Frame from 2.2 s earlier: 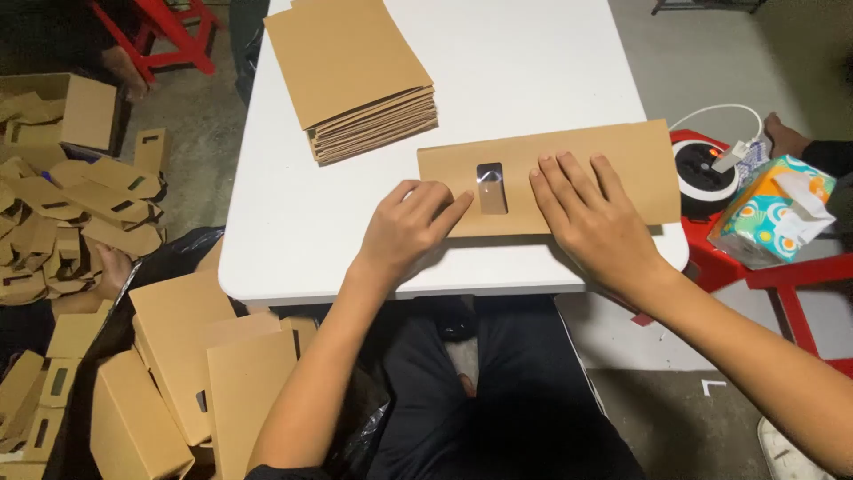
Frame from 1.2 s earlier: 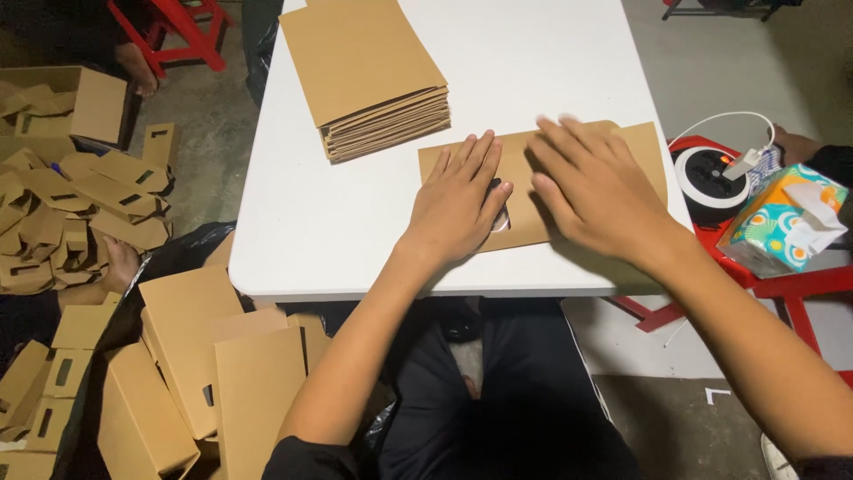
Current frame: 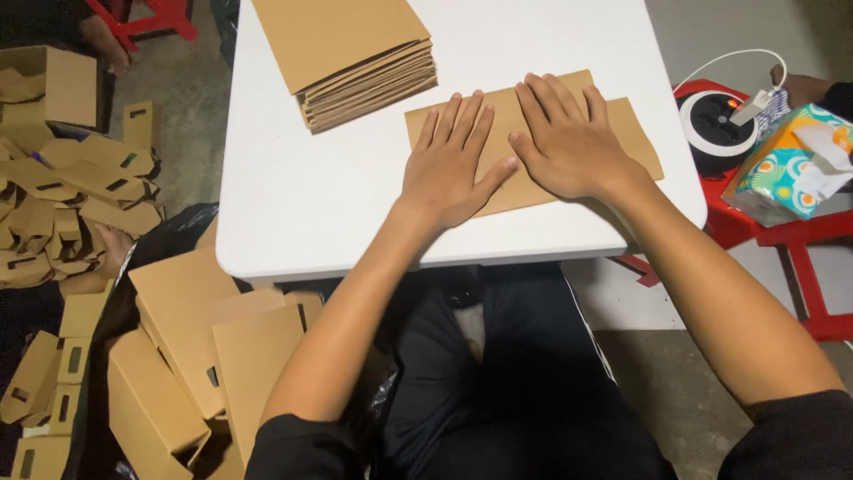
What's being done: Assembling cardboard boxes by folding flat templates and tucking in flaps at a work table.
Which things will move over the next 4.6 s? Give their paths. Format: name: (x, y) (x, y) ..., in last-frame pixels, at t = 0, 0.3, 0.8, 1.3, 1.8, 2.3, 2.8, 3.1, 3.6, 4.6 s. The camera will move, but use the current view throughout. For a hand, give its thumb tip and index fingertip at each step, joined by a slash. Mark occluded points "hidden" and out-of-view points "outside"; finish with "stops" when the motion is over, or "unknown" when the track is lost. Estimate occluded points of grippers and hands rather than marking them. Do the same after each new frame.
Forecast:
left hand: (515, 161)/(490, 104) (532, 197)/(486, 103) (531, 195)/(463, 102) (529, 153)/(471, 104) (519, 143)/(496, 91) (450, 177)/(415, 116) (481, 141)/(472, 90) (505, 174)/(467, 113) (524, 214)/(461, 97) (515, 214)/(458, 118)
right hand: (513, 131)/(522, 85) (499, 113)/(518, 83) (531, 107)/(547, 73) (547, 108)/(579, 61) (556, 106)/(555, 66) (556, 105)/(557, 68) (546, 106)/(555, 73) (545, 110)/(559, 74) (539, 115)/(559, 77) (624, 103)/(612, 45)

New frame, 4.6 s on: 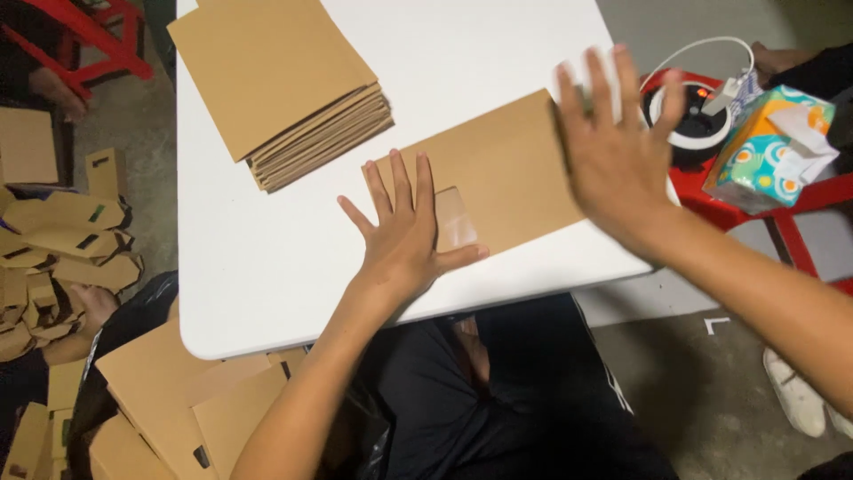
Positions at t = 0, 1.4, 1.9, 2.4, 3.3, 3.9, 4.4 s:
brown cardboard box template with window: (482, 183) outside outside outside outside outside outside
left hand: (489, 250)/(417, 155) outside outside outside outside outside outside
right hand: (587, 123)/(566, 67) outside outside outside outside outside outside

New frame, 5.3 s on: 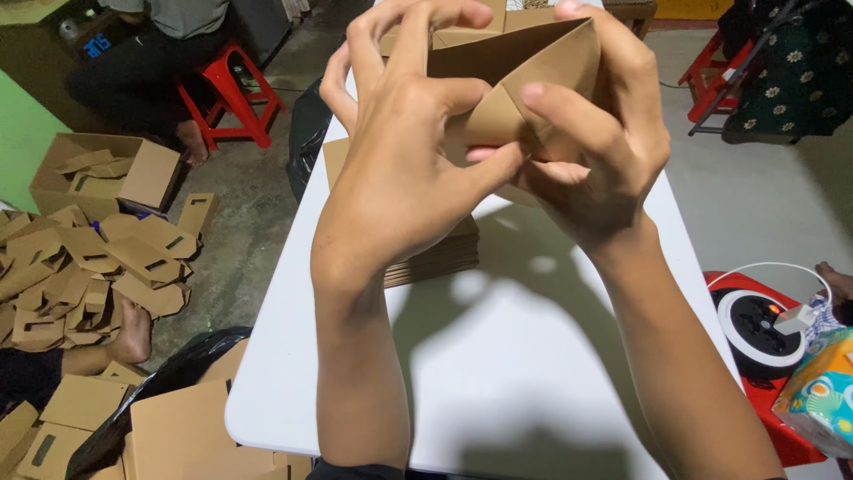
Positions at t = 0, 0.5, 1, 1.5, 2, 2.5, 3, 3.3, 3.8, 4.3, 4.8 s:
brown cardboard box template with window: (504, 113) (494, 116) (493, 127) (495, 111) (492, 109) (507, 103) (488, 127) (489, 138) (488, 142) (488, 124) (491, 108)
left hand: (497, 151)/(474, 171) (461, 124)/(477, 145) (472, 96)/(451, 98) (489, 83)/(479, 64) (503, 116)/outside (540, 53)/outside (477, 35)/outside (493, 37)/outside (503, 67)/outside (508, 94)/outside (550, 153)/outside
right hand: (480, 144)/(537, 88) (477, 121)/(494, 94) (477, 115)/(513, 61) (494, 92)/(521, 61) (490, 109)/(581, 18) (541, 80)/outside (473, 156)/(601, 5) (451, 167)/(571, 19) (448, 172)/(540, 56) (454, 197)/(522, 108) (496, 168)/(591, 113)

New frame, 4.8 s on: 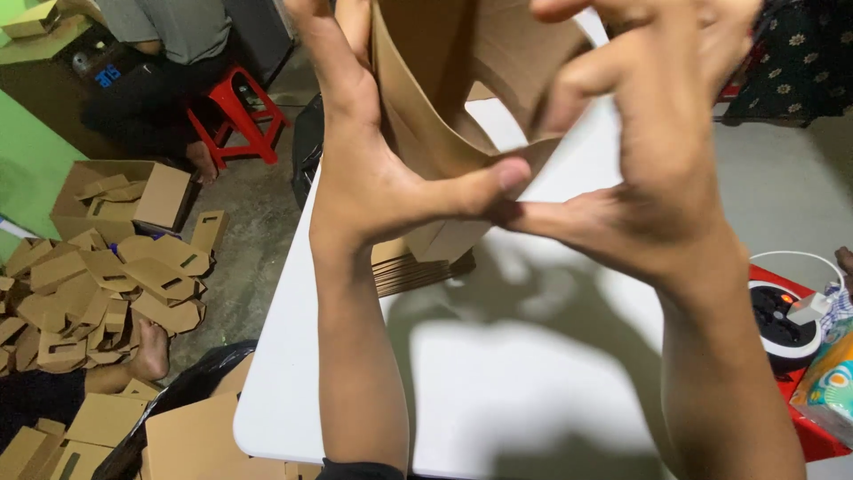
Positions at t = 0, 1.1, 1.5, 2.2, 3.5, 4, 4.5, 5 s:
brown cardboard box template with window: (460, 120) (479, 133) (474, 121) (480, 101) (470, 108) (470, 98) (472, 75) (478, 114)
left hand: (524, 158)/outside (464, 68)/outside (470, 48)/outside (505, 100)/outside outside (406, 14)/outside (397, 33)/outside (387, 90)/outside
right hand: (471, 177)/(554, 119) (577, 75)/outside (480, 115)/outside (495, 150)/(515, 67) (574, 81)/outside (535, 98)/(544, 70) (557, 71)/(565, 79) (546, 129)/(557, 41)

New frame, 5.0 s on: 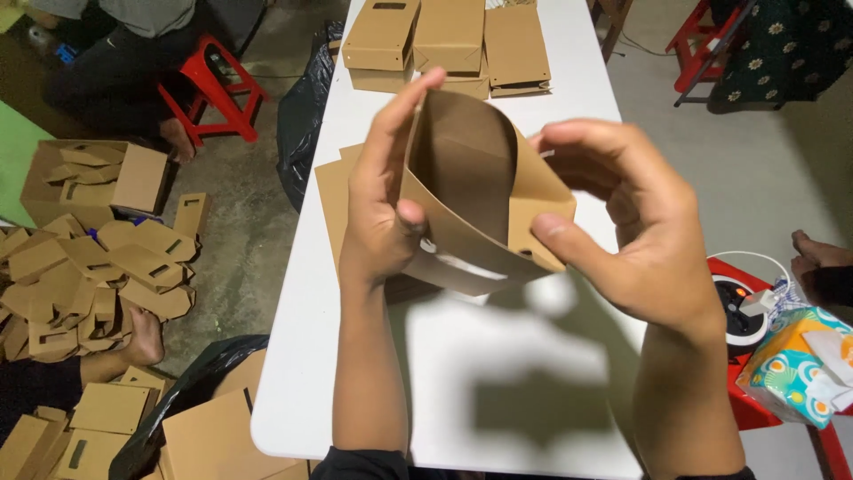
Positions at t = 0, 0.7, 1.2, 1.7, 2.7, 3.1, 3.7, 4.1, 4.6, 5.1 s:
brown cardboard box template with window: (480, 207) (488, 214) (489, 213) (482, 210) (477, 224) (510, 299) (526, 314) (508, 209) (505, 188) (489, 187)
left hand: (408, 215)/(430, 82) (440, 219)/(467, 94) (444, 209)/(469, 94) (435, 204)/(455, 90) (451, 268)/(481, 141) (435, 351)/(545, 161) (469, 355)/(561, 169) (495, 274)/(469, 73) (524, 211)/(427, 30) (514, 210)/(413, 32)
right hand: (536, 217)/(548, 139) (554, 177)/(553, 176) (544, 186)/(552, 184) (551, 192)/(537, 178) (558, 193)/(557, 199) (546, 236)/(543, 235) (565, 234)/(560, 241) (746, 176)/(697, 102) (558, 222)/(592, 158) (543, 216)/(581, 142)

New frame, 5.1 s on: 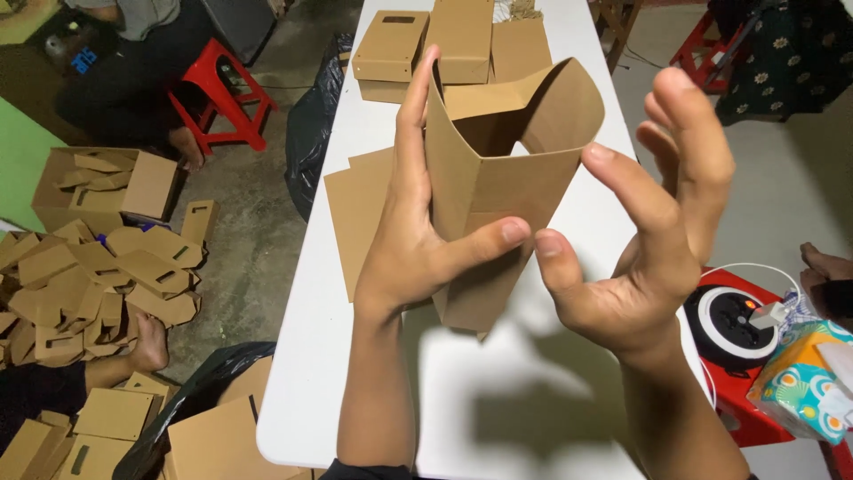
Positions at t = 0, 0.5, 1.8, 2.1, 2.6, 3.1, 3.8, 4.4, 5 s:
brown cardboard box template with window: (500, 197) (494, 201) (487, 187) (483, 187) (491, 194) (478, 222) (472, 240) (475, 240) (476, 246)
left hand: (525, 220)/(427, 49) (527, 230)/(443, 61) (507, 202)/(411, 56) (510, 206)/(411, 55) (514, 221)/(432, 62) (512, 284)/(477, 112) (495, 302)/(473, 117) (504, 304)/(489, 121) (497, 311)/(487, 130)
right hand: (552, 227)/(589, 155) (536, 229)/(572, 162) (511, 221)/(555, 174) (492, 224)/(543, 169) (478, 237)/(573, 140) (528, 293)/(555, 236) (546, 283)/(531, 300) (538, 297)/(546, 294) (527, 294)/(540, 296)

